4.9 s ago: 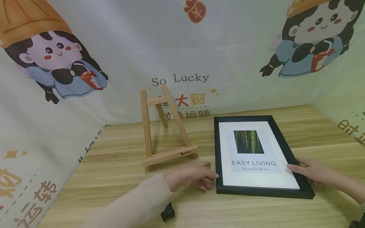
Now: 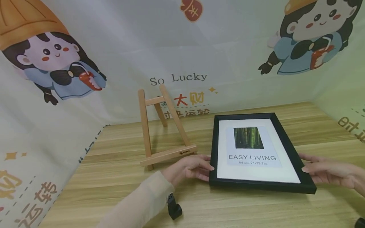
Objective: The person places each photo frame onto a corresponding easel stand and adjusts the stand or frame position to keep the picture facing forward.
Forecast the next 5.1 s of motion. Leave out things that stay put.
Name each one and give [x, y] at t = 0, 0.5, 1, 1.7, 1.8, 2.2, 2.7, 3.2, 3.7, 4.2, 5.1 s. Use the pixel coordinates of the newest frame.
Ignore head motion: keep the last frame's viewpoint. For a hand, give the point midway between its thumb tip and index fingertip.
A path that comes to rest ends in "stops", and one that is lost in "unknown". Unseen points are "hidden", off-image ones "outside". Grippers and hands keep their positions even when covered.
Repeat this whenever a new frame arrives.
black photo frame with forest print: [253, 149] [251, 143] [249, 135] [244, 119] [242, 116] [237, 105] [229, 95] [216, 89] [203, 86] [190, 89] [174, 94]
left hand: [206, 160] [205, 157] [203, 155] [199, 149] [198, 147] [192, 140] [185, 133] [174, 129] [164, 128] [153, 129] [140, 133]

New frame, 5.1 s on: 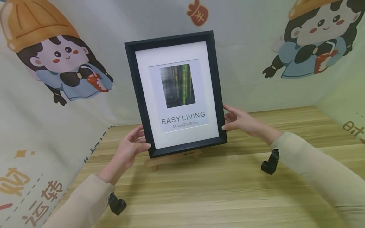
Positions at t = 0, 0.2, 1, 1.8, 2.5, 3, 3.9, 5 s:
black photo frame with forest print: [179, 96] [177, 97] [167, 100] [161, 105] stops
left hand: [145, 133] [143, 134] [135, 137] [131, 141] [133, 141] [133, 140] [133, 141] [138, 149]
right hand: [216, 115] [213, 116] [204, 117] [197, 120] [197, 120] [196, 119] [197, 120] [197, 136]

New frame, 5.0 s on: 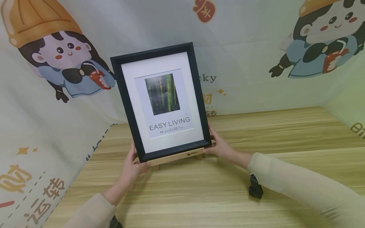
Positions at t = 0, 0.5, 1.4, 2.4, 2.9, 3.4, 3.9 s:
black photo frame with forest print: [164, 103] [164, 103] [169, 102] [182, 98] [188, 97] [193, 96] [196, 95]
small wooden easel stand: [176, 156] [176, 156] [180, 156] [189, 152] [194, 151] [198, 150] [201, 150]
left hand: [140, 148] [141, 148] [145, 146] [156, 141] [161, 139] [165, 138] [167, 138]
right hand: [200, 135] [200, 135] [204, 135] [214, 133] [219, 133] [223, 133] [226, 132]

